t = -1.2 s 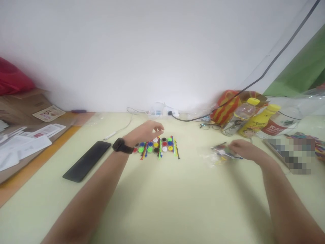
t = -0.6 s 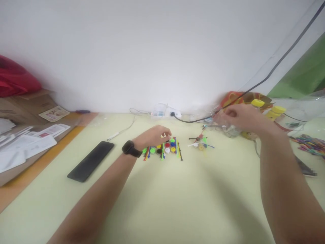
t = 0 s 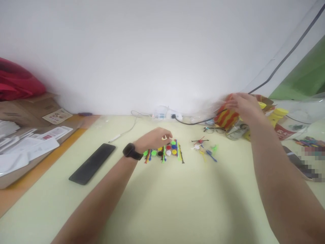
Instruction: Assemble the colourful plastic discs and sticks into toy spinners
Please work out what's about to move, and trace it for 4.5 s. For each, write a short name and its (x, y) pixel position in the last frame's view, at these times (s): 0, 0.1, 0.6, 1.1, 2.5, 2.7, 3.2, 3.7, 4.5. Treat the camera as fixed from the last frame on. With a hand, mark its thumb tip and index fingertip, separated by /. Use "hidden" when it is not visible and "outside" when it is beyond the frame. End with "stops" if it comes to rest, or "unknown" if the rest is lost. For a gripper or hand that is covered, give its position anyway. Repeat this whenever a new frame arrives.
clear plastic bag: (219, 107) (214, 108) (204, 113) stops
red plastic disc: (201, 142) (201, 142) (205, 139) (208, 136) (188, 130) (191, 128) (186, 139) (186, 145) hidden
black plastic disc: hidden hidden hidden hidden hidden hidden hidden (211, 139) (191, 135)
red plastic stick: (200, 140) (200, 140) (203, 139) (205, 137) (189, 130) (193, 132) (193, 136) (203, 148) (203, 148)
black plastic stick: (196, 141) (196, 141) (196, 141) hidden hidden hidden hidden (209, 140) (194, 138)
left hand: (172, 140)/(172, 141) (172, 140)/(172, 141) (175, 141)/(175, 141) (177, 142)/(178, 143) (192, 134)/(193, 130) (192, 132)/(195, 131) (193, 143)/(188, 143) (187, 147)/(188, 144) (196, 138)/(196, 136)
right hand: (232, 96)/(230, 97) (231, 98)/(230, 98) (197, 139)/(196, 138) (211, 141)/(211, 141) (187, 129)/(187, 131) (190, 129)/(190, 129) (194, 139)/(192, 140) (210, 141)/(210, 137) (195, 136)/(194, 134)

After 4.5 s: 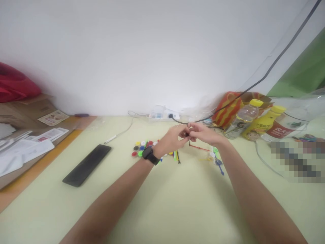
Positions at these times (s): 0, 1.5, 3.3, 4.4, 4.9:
black plastic disc: (186, 134) (190, 147) hidden (188, 143) (188, 143)
white plastic disc: (212, 153) (212, 153) (187, 132) (182, 147) (183, 148)
green plastic disc: (215, 149) (215, 149) (215, 149) (220, 145) (188, 128)
red plastic stick: (200, 148) (196, 142) (196, 145) stops
black plastic stick: (189, 138) (195, 141) (199, 145) stops
white plastic stick: (213, 155) (213, 155) (190, 131) (203, 144) (203, 144)
green plastic stick: (215, 150) (215, 150) (215, 150) (220, 146) (190, 127)
left hand: (191, 137)/(191, 136) (190, 151)/(193, 151) (190, 139)/(189, 138) (186, 148)/(186, 145) (191, 138)/(194, 135)
right hand: (191, 136)/(190, 134) (200, 147)/(202, 147) (193, 133)/(189, 134) (219, 147)/(220, 145) (186, 136)/(188, 128)

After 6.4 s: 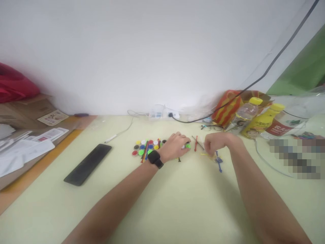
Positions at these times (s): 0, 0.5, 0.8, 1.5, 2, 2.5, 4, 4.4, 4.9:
yellow plastic disc: (209, 155) (190, 129) (190, 127) (188, 127) (188, 144) (186, 153) (183, 153) stops
blue plastic disc: (219, 160) (219, 160) (219, 160) (219, 160) (219, 160) (219, 160) (193, 129) (187, 123) (188, 128)
yellow plastic stick: (207, 155) (191, 130) (191, 127) (190, 125) (199, 138) (201, 142) stops
blue plastic stick: (219, 162) (219, 162) (219, 162) (219, 162) (219, 162) (219, 162) (194, 128) (190, 120) (190, 122)
left hand: (190, 148)/(191, 144) (195, 139)/(196, 130) (190, 130)/(192, 126) (192, 131)/(190, 128) (192, 149)/(192, 148) (188, 159)/(190, 158) (194, 131)/(193, 127) (193, 128)/(188, 121) (192, 133)/(189, 129)
right hand: (213, 157)/(211, 155) (190, 133)/(192, 132) (190, 126)/(188, 122) (191, 131)/(189, 128) (201, 136)/(196, 133) (220, 159)/(223, 156) (192, 124)/(191, 126) (190, 126)/(187, 122) (193, 129)/(191, 129)

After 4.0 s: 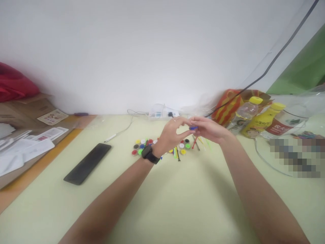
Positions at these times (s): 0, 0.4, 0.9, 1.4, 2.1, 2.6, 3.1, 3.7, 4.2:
blue plastic disc: (193, 128) (187, 122) (188, 127) (193, 159) (191, 155) (189, 151) hidden hidden hidden
red plastic stick: (194, 143) (194, 143) (194, 143) (194, 143) (196, 145) (196, 146) (197, 144) (197, 144) (202, 149)
green plastic stick: (207, 144) (207, 144) (207, 144) hidden hidden hidden hidden hidden (199, 146)
blue plastic stick: (194, 127) (190, 119) (190, 121) (198, 133) (193, 137) (194, 144) (194, 144) (194, 144) (199, 150)
left hand: (194, 130)/(193, 127) (192, 127)/(188, 120) (191, 132)/(189, 129) (194, 161)/(195, 162) (193, 158)/(194, 158) (192, 155)/(194, 152) (191, 153)/(193, 148) stops
right hand: (191, 123)/(191, 125) (190, 125)/(186, 122) (193, 128)/(191, 128) (197, 138)/(196, 134) (192, 139)/(193, 134) (192, 140)/(195, 132) unknown

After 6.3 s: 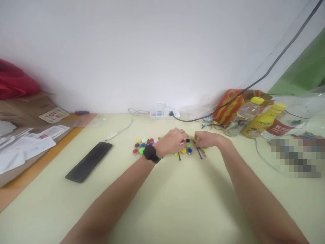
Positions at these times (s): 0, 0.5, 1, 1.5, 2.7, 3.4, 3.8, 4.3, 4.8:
red plastic stick: (203, 150) (194, 148) stops
blue plastic stick: (199, 152) (195, 151) (191, 151) stops
left hand: (189, 145)/(190, 140) (191, 151)/(192, 146) (161, 128)/(162, 121) (149, 144)/(149, 135) (116, 125)/(135, 124) (135, 132)/(138, 131) (136, 133)/(138, 132) stops
right hand: (197, 147)/(197, 142) (195, 146)/(191, 141) (196, 140)/(193, 136) (183, 150)/(182, 139) (209, 131)/(197, 130) (210, 130)/(197, 132) (197, 137)/(194, 140) (194, 139)/(192, 143) (189, 145)/(188, 145)

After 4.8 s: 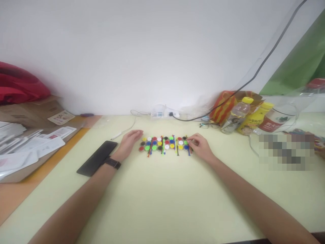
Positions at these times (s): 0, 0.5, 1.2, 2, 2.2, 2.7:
green plastic disc: (186, 142) (187, 140) (172, 168) (169, 167) (167, 165) (168, 163)
green plastic stick: hidden hidden hidden (195, 145) (199, 143) (179, 151)
left hand: (141, 132)/(142, 132) (140, 131)/(140, 131) (173, 177)/(174, 165) (170, 173)/(169, 169) (170, 172)/(169, 166) (172, 171)/(170, 163)
right hand: (188, 141)/(187, 141) (189, 139)/(188, 140) (191, 147)/(191, 147) (197, 145)/(196, 147) (199, 141)/(199, 143) (185, 151)/(186, 152)

